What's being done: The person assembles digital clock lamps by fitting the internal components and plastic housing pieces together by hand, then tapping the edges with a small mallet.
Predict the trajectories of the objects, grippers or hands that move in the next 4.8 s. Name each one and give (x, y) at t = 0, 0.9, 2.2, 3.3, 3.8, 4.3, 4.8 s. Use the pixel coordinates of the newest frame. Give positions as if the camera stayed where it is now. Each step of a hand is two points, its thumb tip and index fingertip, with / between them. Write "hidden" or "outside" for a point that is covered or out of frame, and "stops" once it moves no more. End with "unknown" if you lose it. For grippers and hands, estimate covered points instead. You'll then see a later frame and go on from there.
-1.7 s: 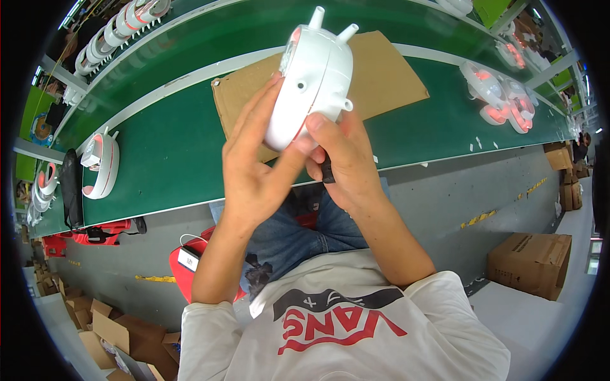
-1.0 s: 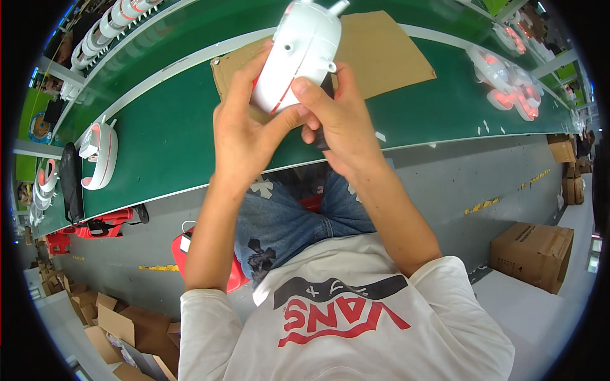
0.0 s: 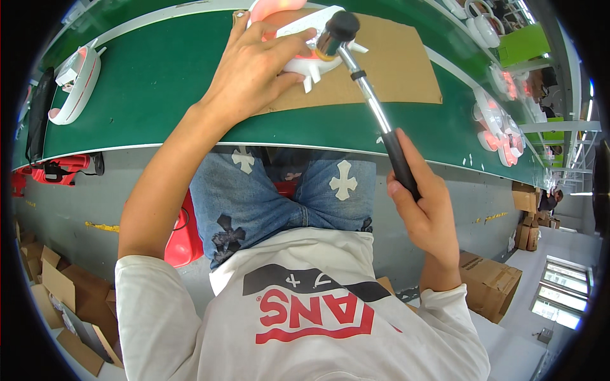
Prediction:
assembled white and pink clock lamp: (305, 40) (308, 46) (309, 45) (296, 49) (303, 48) (315, 44) (256, 6)
small mallet with black handle: (374, 105) (395, 100) (380, 105) (349, 100) (362, 95) (404, 69) (384, 24)
left hand: (298, 71)/(317, 33) (275, 73)/(312, 35) (284, 89)/(287, 58) (252, 63)/(263, 7) (269, 74)/(279, 44) (277, 41)/(258, 41) outside
right hand: (409, 191)/(416, 134) (420, 182)/(420, 130) (403, 204)/(407, 143) (411, 204)/(409, 137) (399, 217)/(400, 149) (420, 155)/(427, 111) (364, 91)/(382, 31)

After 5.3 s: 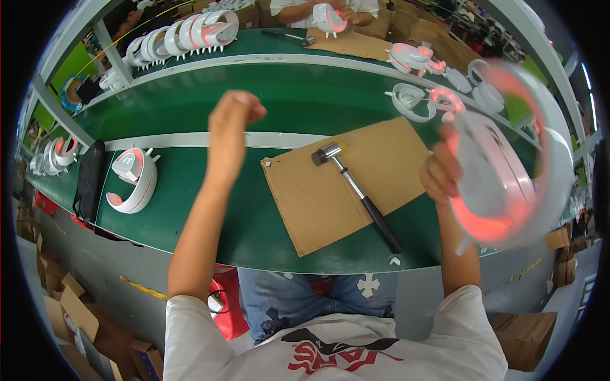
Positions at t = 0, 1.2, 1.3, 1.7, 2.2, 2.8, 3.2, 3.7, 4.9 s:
assembled white and pink clock lamp: (503, 162) (375, 128) (375, 128) (376, 142) (484, 85) (546, 264) (545, 290) (540, 299) (532, 306)
left hand: (244, 94)/(258, 101) (323, 181)/(329, 135) (339, 168)/(324, 132) (347, 190)/(323, 148) (317, 166)/(314, 138) (309, 160)/(310, 148) (303, 154)/(304, 150) (302, 153)/(301, 153) (305, 157)/(304, 159)
right hand: (492, 146)/(462, 144) (395, 155)/(398, 121) (387, 157)/(392, 122) (395, 175)/(395, 137) (507, 107)/(477, 74) (577, 160)/(580, 161) (584, 192)/(586, 195) (585, 206)/(584, 206) (588, 233)/(591, 225)

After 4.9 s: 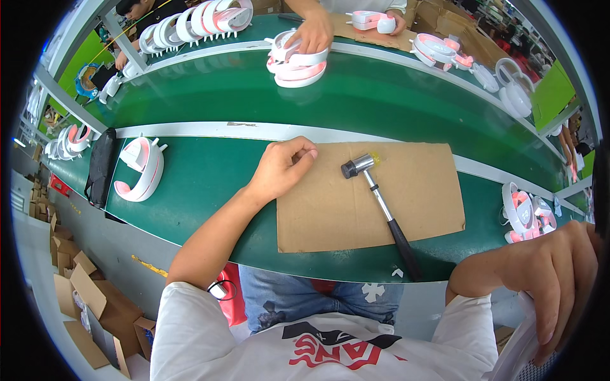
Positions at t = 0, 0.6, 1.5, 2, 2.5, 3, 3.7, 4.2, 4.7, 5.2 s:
assembled white and pink clock lamp: (526, 348) (579, 225) (407, 115) (234, 122) stops
small mallet with black handle: (383, 208) (383, 208) (383, 208) (383, 208) (381, 215) (311, 184) (266, 166) (256, 181) stops
white lamp cover with clock display: (518, 209) (518, 209) (518, 209) (518, 209) (522, 209) (525, 206) (387, 193) (356, 202) (418, 235) (426, 209)
pink lamp base with wiring: (518, 235) (518, 235) (518, 235) (518, 235) (520, 229) (515, 215) (386, 206) (356, 205) stops
left hand: (315, 152)/(315, 153) (338, 183)/(338, 178) (332, 183)/(334, 176) (339, 209)/(360, 191) (389, 271)/(404, 250) (295, 216)/(304, 197) (275, 209)/(272, 185) (335, 216)/(315, 187) (401, 263)/(379, 238) (359, 250)/(356, 233)

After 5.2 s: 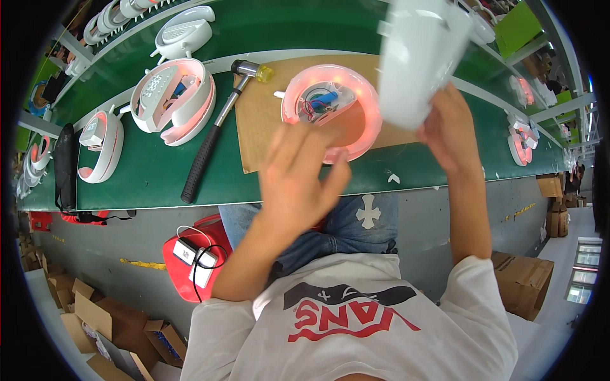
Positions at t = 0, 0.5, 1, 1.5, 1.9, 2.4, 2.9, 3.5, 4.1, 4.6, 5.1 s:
white lamp cover with clock display: (419, 57) (356, 50) (368, 54) (368, 50) (368, 49) (367, 48) (372, 62) (378, 103) (375, 102) (378, 104) (361, 101)
pink lamp base with wiring: (331, 110) (340, 117) (342, 111) (339, 111) (337, 111) (336, 112) (341, 120) (339, 121) (345, 133) (346, 134) (342, 129)
left hand: (348, 155)/(341, 131) (300, 110)/(292, 100) (315, 103)/(323, 90) (316, 100)/(324, 88) (311, 103)/(323, 89) (315, 95)/(318, 93) (332, 107)/(346, 89) (309, 113)/(313, 100) (325, 145)/(318, 116) (316, 139)/(323, 123) (305, 144)/(303, 101)
right hand: (426, 79)/(410, 73) (379, 43)/(373, 47) (389, 70)/(379, 71) (387, 67)/(381, 69) (387, 65)/(378, 68) (386, 66)/(378, 68) (392, 68)/(378, 67) (396, 83)/(379, 82) (375, 75)/(370, 71) (377, 76)/(372, 72) (356, 71)/(352, 69)

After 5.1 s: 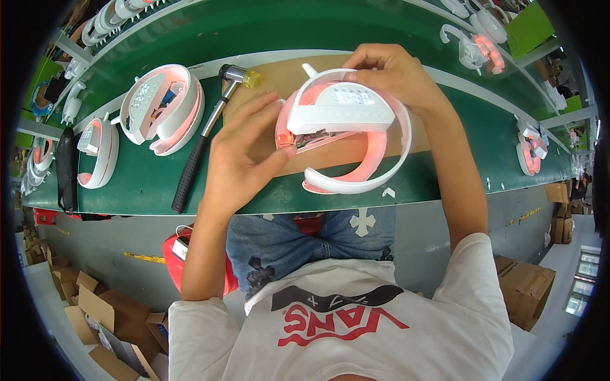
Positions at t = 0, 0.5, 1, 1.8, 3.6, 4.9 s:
white lamp cover with clock display: (346, 116) (331, 121) (328, 117) (339, 122) (341, 130) (348, 131)
pink lamp base with wiring: (332, 140) (339, 140) (337, 140) (349, 141) (351, 147) (360, 148)
left hand: (293, 155)/(290, 110) (314, 147)/(308, 102) (314, 147)/(303, 100) (313, 146)/(313, 104) (295, 109)/(294, 102) (333, 158)/(294, 98)
right hand: (350, 75)/(347, 72) (383, 133)/(378, 120) (346, 176)/(354, 151) (386, 116)/(382, 90) (373, 94)/(367, 90) (381, 105)/(369, 89)

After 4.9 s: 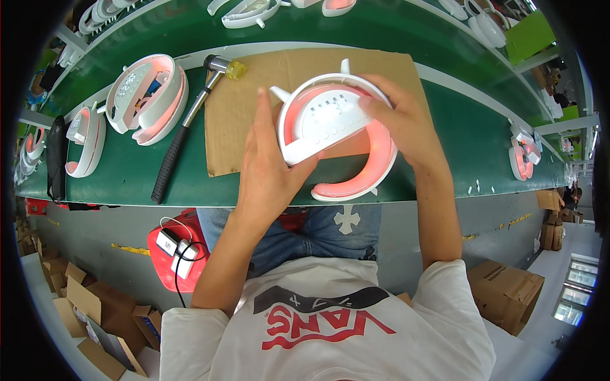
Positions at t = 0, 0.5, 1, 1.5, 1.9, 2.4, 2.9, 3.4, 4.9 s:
white lamp cover with clock display: (331, 126) (337, 132) (343, 132) (337, 130) (339, 135) (339, 139) (338, 151) (338, 146) (338, 138)
pink lamp base with wiring: (343, 143) (347, 151) (351, 150) (345, 150) (349, 154) (352, 157) (354, 169) (352, 167) (351, 157)
white lamp cover with clock display: (248, 12) (248, 12) (248, 12) (248, 12) (248, 12) (248, 12) (137, 38) (150, 12) (531, 142)
pink lamp base with wiring: (331, 6) (331, 6) (331, 6) (331, 6) (331, 6) (331, 6) (331, 6) outside (521, 169)
left hand: (316, 152)/(277, 90) (321, 154)/(309, 109) (306, 136)/(311, 107) (287, 122)/(296, 98) (298, 135)/(297, 109) (260, 116)/(252, 76) (140, 53)/(136, 47) (173, 29)/(168, 13) (338, 106)/(343, 70)
right hand: (367, 100)/(356, 84) (378, 99)/(365, 97) (377, 104)/(367, 89) (372, 95)/(365, 94) (371, 112)/(365, 99) (375, 120)/(360, 98) (376, 127)/(364, 106) (367, 122)/(356, 106) (380, 120)/(367, 97)

